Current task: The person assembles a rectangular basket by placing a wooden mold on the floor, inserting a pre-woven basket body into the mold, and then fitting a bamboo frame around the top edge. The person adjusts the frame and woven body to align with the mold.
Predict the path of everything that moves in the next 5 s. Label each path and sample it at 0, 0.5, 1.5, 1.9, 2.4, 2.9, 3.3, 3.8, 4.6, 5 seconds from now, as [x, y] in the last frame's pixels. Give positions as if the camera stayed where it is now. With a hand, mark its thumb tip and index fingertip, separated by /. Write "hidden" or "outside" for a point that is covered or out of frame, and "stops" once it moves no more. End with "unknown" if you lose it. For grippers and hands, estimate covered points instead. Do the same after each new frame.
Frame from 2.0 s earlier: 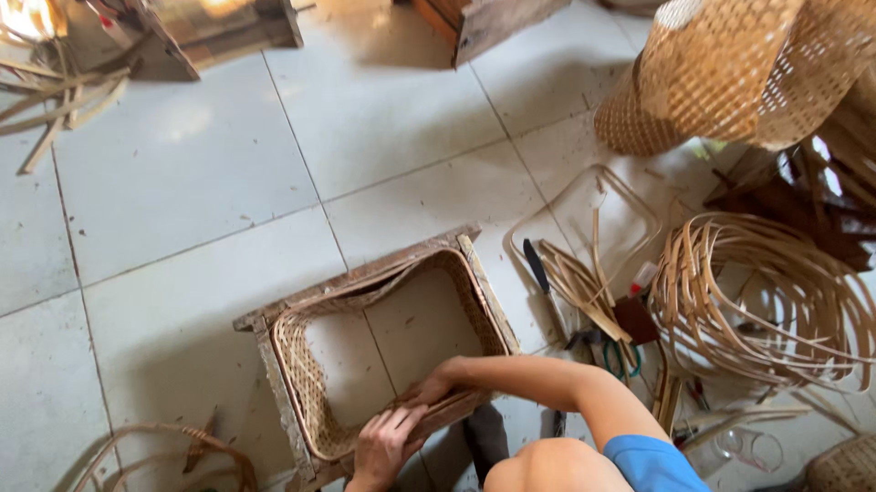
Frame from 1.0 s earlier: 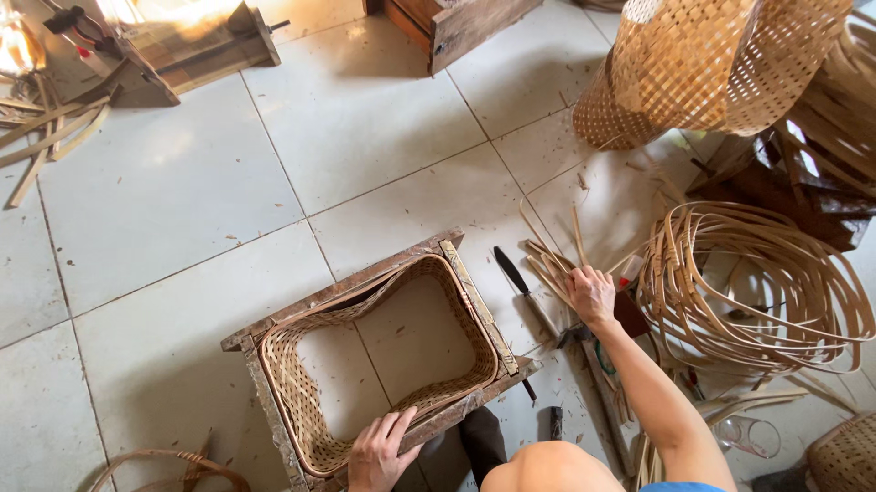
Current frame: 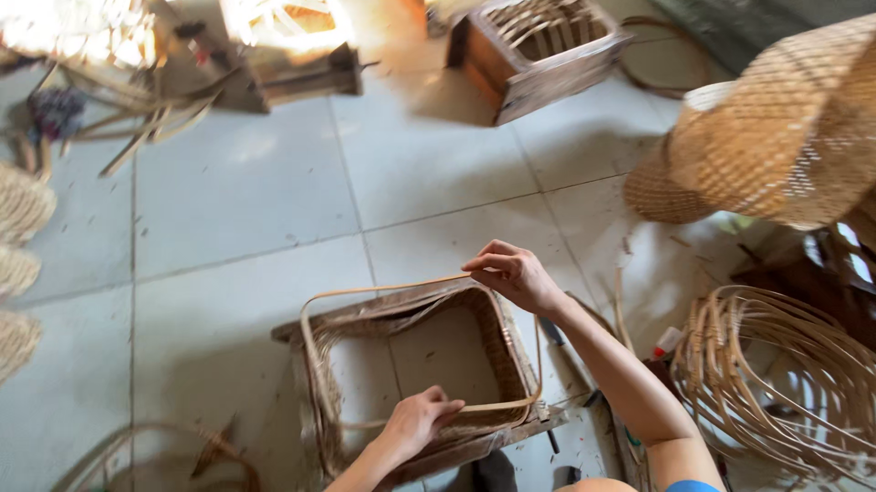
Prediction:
thin rectangular bamboo frame: [422, 348] [433, 364] [427, 371] [418, 374] [418, 374] [416, 370] [416, 373] [416, 377] stops
left hand: [451, 416]/[461, 405] [466, 424]/[474, 415] [451, 437]/[456, 429] [450, 434]/[449, 427] [500, 368]/[489, 341] [409, 356]/[411, 342] [387, 357]/[389, 333] [394, 341]/[387, 350] [394, 336]/[393, 334] [368, 459]/[355, 450]
right hand: [476, 274]/[468, 263] [455, 300]/[449, 297] [465, 292]/[471, 284] [479, 310]/[485, 309] [486, 313]/[483, 309] [505, 326]/[484, 313] [519, 357]/[485, 330] [499, 361]/[475, 330] [442, 429]/[444, 431] [436, 438]/[441, 440]

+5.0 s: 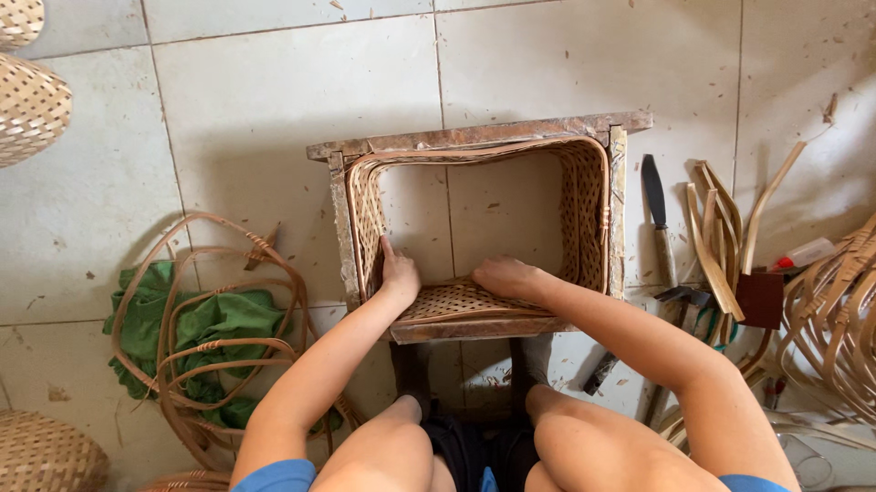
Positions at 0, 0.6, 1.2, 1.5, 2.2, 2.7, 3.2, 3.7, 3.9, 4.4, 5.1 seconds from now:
thin rectangular bamboo frame: hidden hidden hidden hidden hidden hidden outside outside outside outside [533, 210]
left hand: [410, 280]/[399, 268] [410, 277]/[400, 272] [434, 282]/[441, 286] [485, 318]/[485, 308] [486, 334]/[486, 310] [468, 348]/[480, 317] [462, 346]/[477, 312] [464, 344]/[476, 309] [461, 343]/[475, 310] [472, 341]/[484, 308] [409, 311]/[410, 296]
right hand: [480, 282]/[485, 284] [472, 276]/[474, 271] [486, 298]/[474, 295] [496, 300]/[489, 295] [522, 327]/[514, 306] [765, 320]/[770, 309] outside outside outside outside [463, 315]/[438, 299]

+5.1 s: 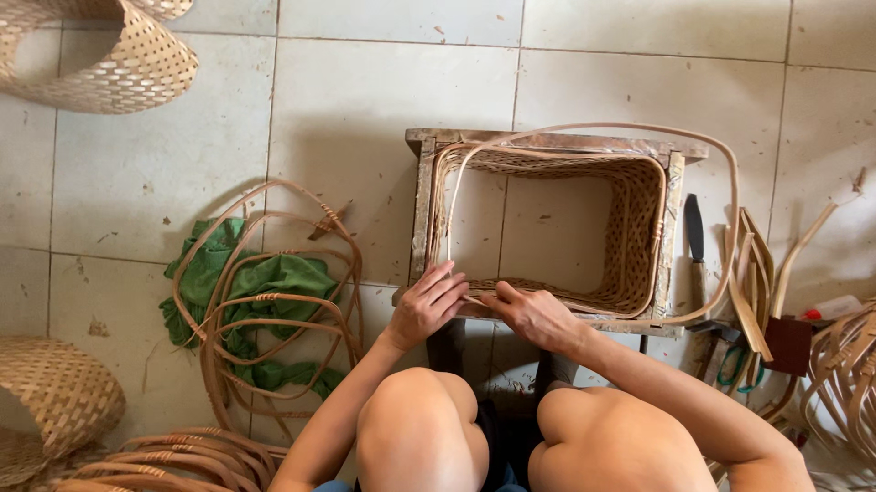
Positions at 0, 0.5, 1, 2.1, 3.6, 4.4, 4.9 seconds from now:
thin rectangular bamboo frame: [591, 223] [572, 203] [561, 209] [541, 195] [541, 221] [543, 220] [534, 224]
left hand: [459, 300]/[464, 285] [454, 298]/[451, 289] [458, 318]/[447, 290] [458, 326]/[444, 302] stops
right hand: [507, 314]/[486, 295] [493, 303]/[467, 287] [477, 306]/[464, 296] [659, 166]/[666, 174] [631, 337]/[621, 313] [628, 325]/[620, 312] [618, 336]/[613, 315]

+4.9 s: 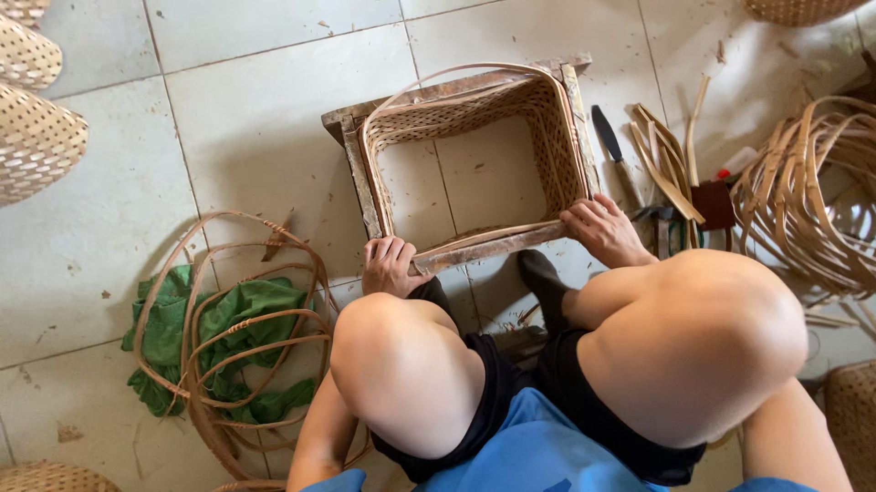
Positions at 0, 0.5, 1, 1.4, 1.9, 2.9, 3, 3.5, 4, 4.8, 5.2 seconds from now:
thin rectangular bamboo frame: [469, 154] [469, 158] [467, 164] [472, 171] [478, 181] [469, 183] [469, 184] [466, 193] [463, 194] [469, 193] [462, 190]
left hand: [432, 273]/[409, 254] [432, 279]/[410, 260] [436, 290]/[414, 273] [436, 288]/[414, 271] [367, 170]/[350, 173] [475, 142]/[474, 102] [475, 140]/[479, 115] [478, 142]/[480, 132] [479, 151]/[476, 154] [479, 138]/[480, 143] [484, 140]/[473, 145]
right hand: [574, 230]/[563, 213] [550, 249]/[561, 220] [553, 139]/[531, 124] [459, 93]/[456, 91] [472, 127]/[471, 124] [500, 125]/[494, 122] [536, 115]/[541, 107] [577, 152]/[583, 128] [571, 151]/[578, 135] [581, 143]/[585, 124] [586, 157]/[600, 158]

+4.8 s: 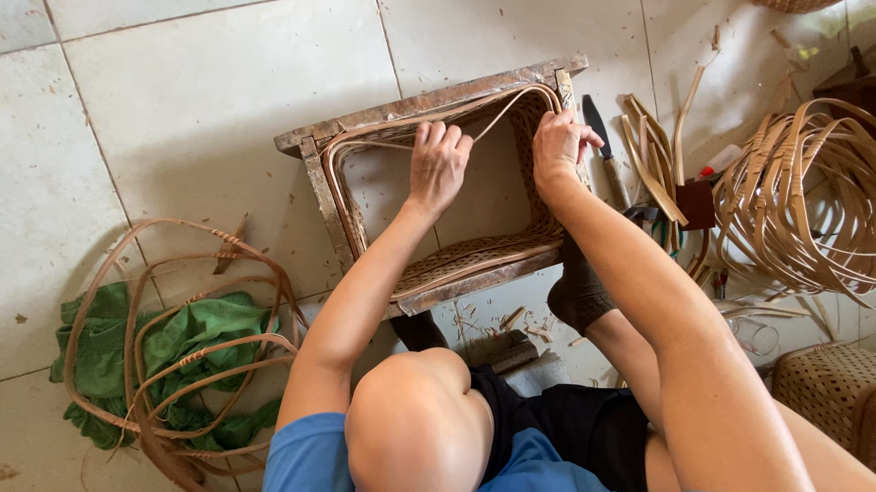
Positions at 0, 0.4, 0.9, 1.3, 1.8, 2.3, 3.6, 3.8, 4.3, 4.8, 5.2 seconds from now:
thin rectangular bamboo frame: [449, 194] [442, 192] [444, 193] [433, 204] [432, 206] [448, 194] [456, 189] [456, 190] [459, 188] [467, 186] [447, 191]
left hand: [462, 136]/[463, 141] [468, 138]/[455, 143] [461, 141]/[447, 147] [501, 231]/[516, 217] [516, 273]/[515, 261] [477, 144]/[439, 90] [483, 122]/[444, 96] [481, 123]/[442, 98] [366, 280]/[366, 273] [355, 283]/[356, 273] [483, 262]/[480, 244]
right hand: [570, 141]/[575, 120] [578, 163]/[592, 165] [575, 265]/[557, 236] [578, 233]/[572, 234] [560, 245]/[561, 243] [455, 282]/[455, 274] [439, 273]/[440, 267] [438, 271]/[439, 266] [444, 268]/[435, 265] [443, 264]/[436, 262] [563, 229]/[557, 227]

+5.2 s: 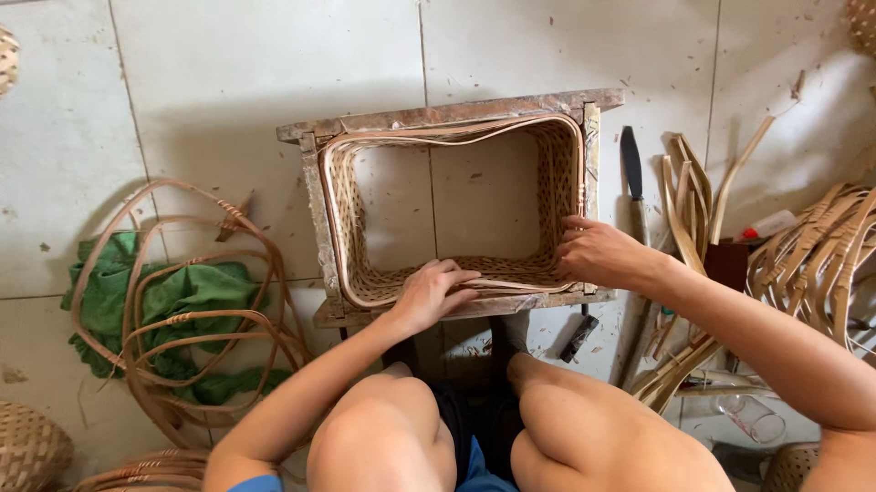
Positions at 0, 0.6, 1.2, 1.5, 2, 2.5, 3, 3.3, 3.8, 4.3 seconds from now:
rectangular wooden mold: [453, 209] [453, 209] [453, 209] [453, 209] [453, 209] [453, 209] [432, 178] [409, 141] [413, 137] [421, 175]
woven basket body: [453, 209] [453, 209] [453, 209] [453, 209] [453, 209] [453, 209] [432, 178] [406, 139] [410, 133] [421, 175]
thin rectangular bamboo frame: [453, 210] [451, 216] [451, 213] [467, 208] [471, 209] [468, 209] [417, 174] [384, 128] [399, 120] [418, 163]
left hand: [473, 293]/[475, 273] [583, 223]/[566, 210] [579, 220]/[568, 205] [486, 306]/[487, 262] [466, 317]/[470, 274] [458, 303]/[469, 276] [414, 288]/[428, 241] [357, 250]/[381, 192] [503, 250]/[477, 217] [464, 288]/[437, 277]
right hand: [567, 275]/[563, 271] [587, 189]/[579, 188] [567, 185]/[576, 183] [506, 223]/[489, 204] [335, 222]/[356, 222] [338, 221]/[353, 222] [600, 211]/[598, 202] [673, 279]/[690, 271] [664, 288]/[693, 279] [654, 302]/[672, 301]

